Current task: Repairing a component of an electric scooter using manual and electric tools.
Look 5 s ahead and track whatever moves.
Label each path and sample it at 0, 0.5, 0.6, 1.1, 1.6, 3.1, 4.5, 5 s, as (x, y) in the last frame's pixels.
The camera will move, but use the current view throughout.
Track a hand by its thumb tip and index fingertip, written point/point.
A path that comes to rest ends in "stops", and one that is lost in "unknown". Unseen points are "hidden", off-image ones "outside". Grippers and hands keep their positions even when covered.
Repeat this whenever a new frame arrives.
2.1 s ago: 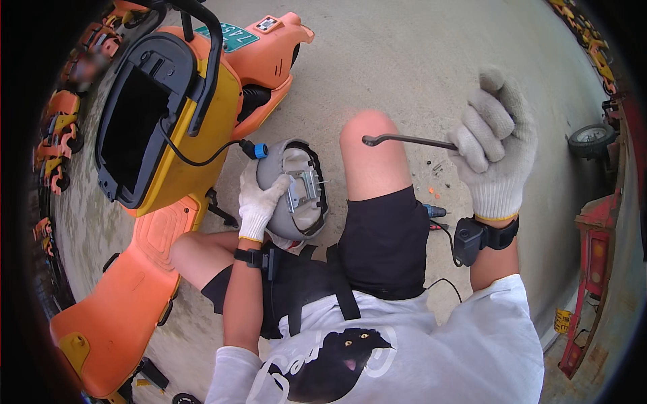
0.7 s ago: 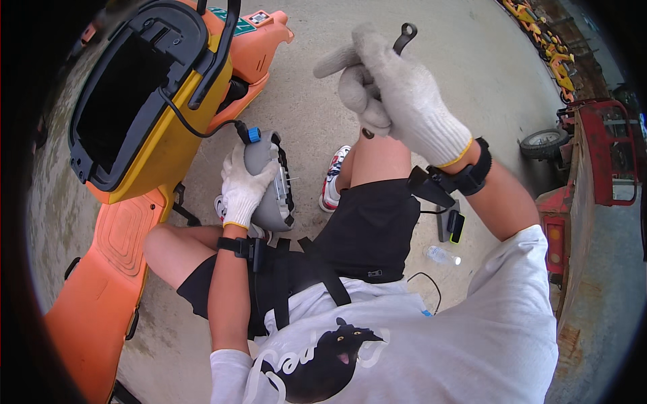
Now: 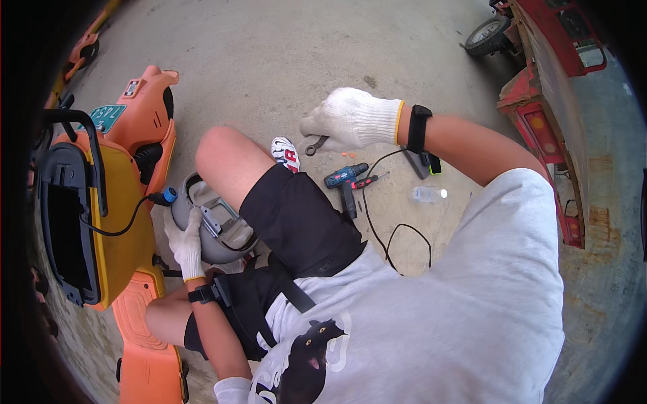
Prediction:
dark metal ring wrench: (323, 139) (296, 145) (233, 171) (219, 211) (210, 213) (253, 207) (248, 204) (258, 197)
left hand: (197, 210)/(167, 206) (202, 214)/(169, 208) (200, 218)/(169, 213) (194, 223)/(164, 218) (202, 222)/(159, 223) (211, 223)/(174, 209) (218, 210)/(184, 187) (229, 213)/(194, 187)
right hand: (312, 144)/(320, 131) (267, 133)/(261, 154) (200, 145)/(191, 170) (212, 210)/(210, 219) (209, 213)/(207, 225) (247, 203)/(243, 213) (239, 201)/(240, 208) (253, 195)/(250, 203)

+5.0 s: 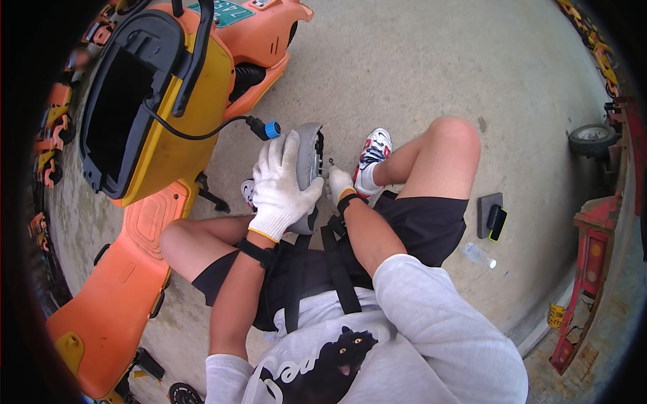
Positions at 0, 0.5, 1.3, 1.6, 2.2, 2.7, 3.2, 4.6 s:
grey scooter seat with metal bracket: (304, 175) (291, 186) (305, 177) (308, 176) (306, 169) (304, 167) (298, 172) (311, 167)
dark metal ring wrench: (334, 172) (304, 183) hidden hidden hidden hidden hidden hidden
left hand: (311, 179)/(290, 134) (303, 193)/(275, 148) (312, 188)/(281, 142) (317, 187)/(286, 138) (317, 179)/(286, 132) (314, 174)/(282, 129) (305, 176)/(275, 133) (325, 174)/(297, 130)
right hand: (330, 168)/(323, 173) (303, 176)/(293, 182) (317, 167)/(307, 177) (316, 179)/(311, 189) (321, 178)/(321, 179) (324, 168)/(323, 180) (321, 166)/(320, 173) (326, 179)/(331, 183)

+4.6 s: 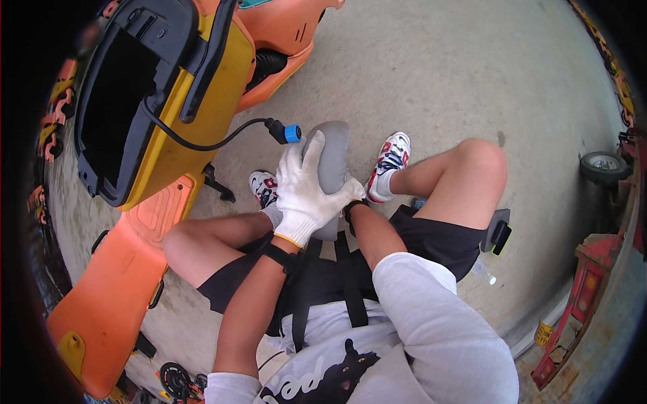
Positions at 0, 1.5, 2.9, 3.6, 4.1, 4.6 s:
grey scooter seat with metal bracket: (329, 175) (313, 182) (318, 182) (327, 179) (333, 177) (319, 181)
dark metal ring wrench: hidden (341, 164) (340, 178) (339, 164) (355, 155) (347, 163)
left hand: (342, 182)/(316, 133) (321, 185)/(294, 140) (327, 186)/(301, 141) unknown
right hand: (337, 176)/(341, 180) (337, 163)/(342, 164) (327, 178)/(336, 177) (335, 168)/(338, 167) (354, 162)/(355, 170) (338, 163)/(336, 174)

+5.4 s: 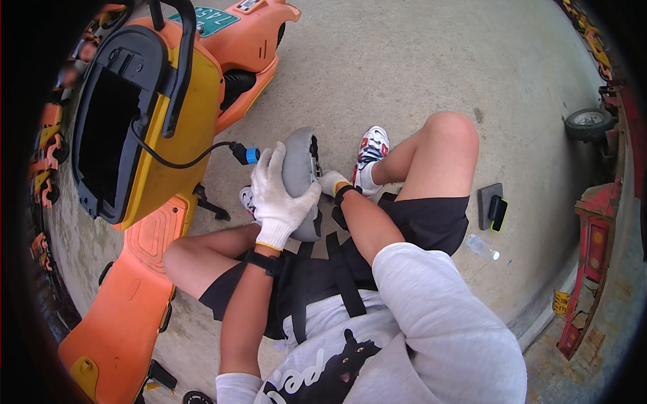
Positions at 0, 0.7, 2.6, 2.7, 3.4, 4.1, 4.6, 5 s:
dark metal ring wrench: (323, 180) (320, 180) hidden hidden (323, 177) (324, 169) (326, 162) (325, 168)
left hand: (320, 183)/(286, 140) (306, 191)/(272, 151) (318, 186)/(283, 146) (318, 185)/(283, 147) unknown
right hand: (326, 179)/(328, 180) (318, 179)/(322, 181) (321, 153)/(321, 159) (321, 155)/(320, 161) (319, 178)/(321, 179) (320, 163)/(323, 166) (318, 161)/(322, 169) (306, 170)/(311, 179)

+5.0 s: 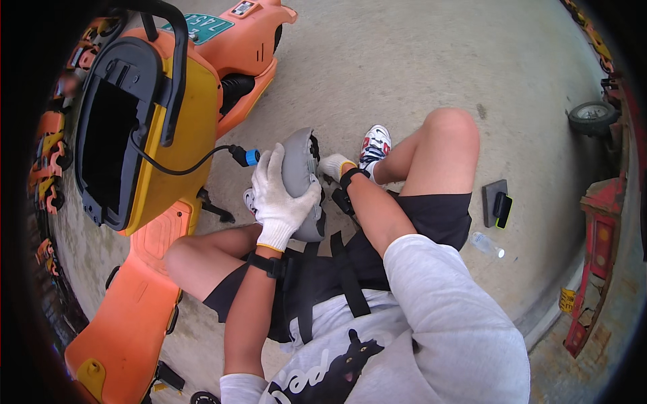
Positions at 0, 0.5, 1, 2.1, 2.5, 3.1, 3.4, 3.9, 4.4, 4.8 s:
right hand: (310, 171)/(315, 180) (322, 183)/(328, 183) (330, 155)/(333, 160) (307, 180)/(311, 180) (315, 176)/(320, 177) (315, 161)/(325, 167) (324, 160)/(332, 162) (319, 164)/(322, 168) (316, 165)/(316, 172) (326, 162)/(323, 168)

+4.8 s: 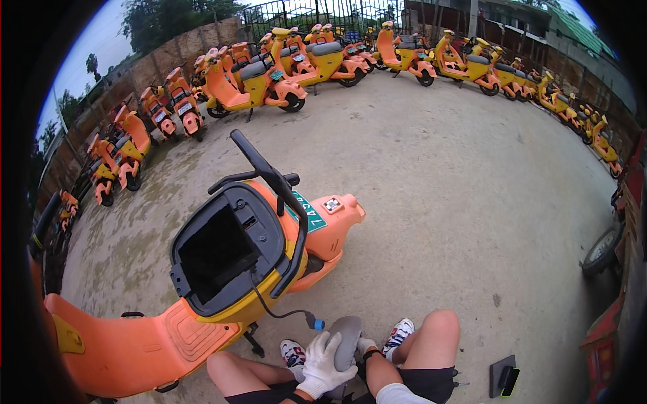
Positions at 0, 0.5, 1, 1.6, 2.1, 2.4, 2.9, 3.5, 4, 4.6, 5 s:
grey scooter seat with metal bracket: (330, 353) (333, 353) (335, 352) stops

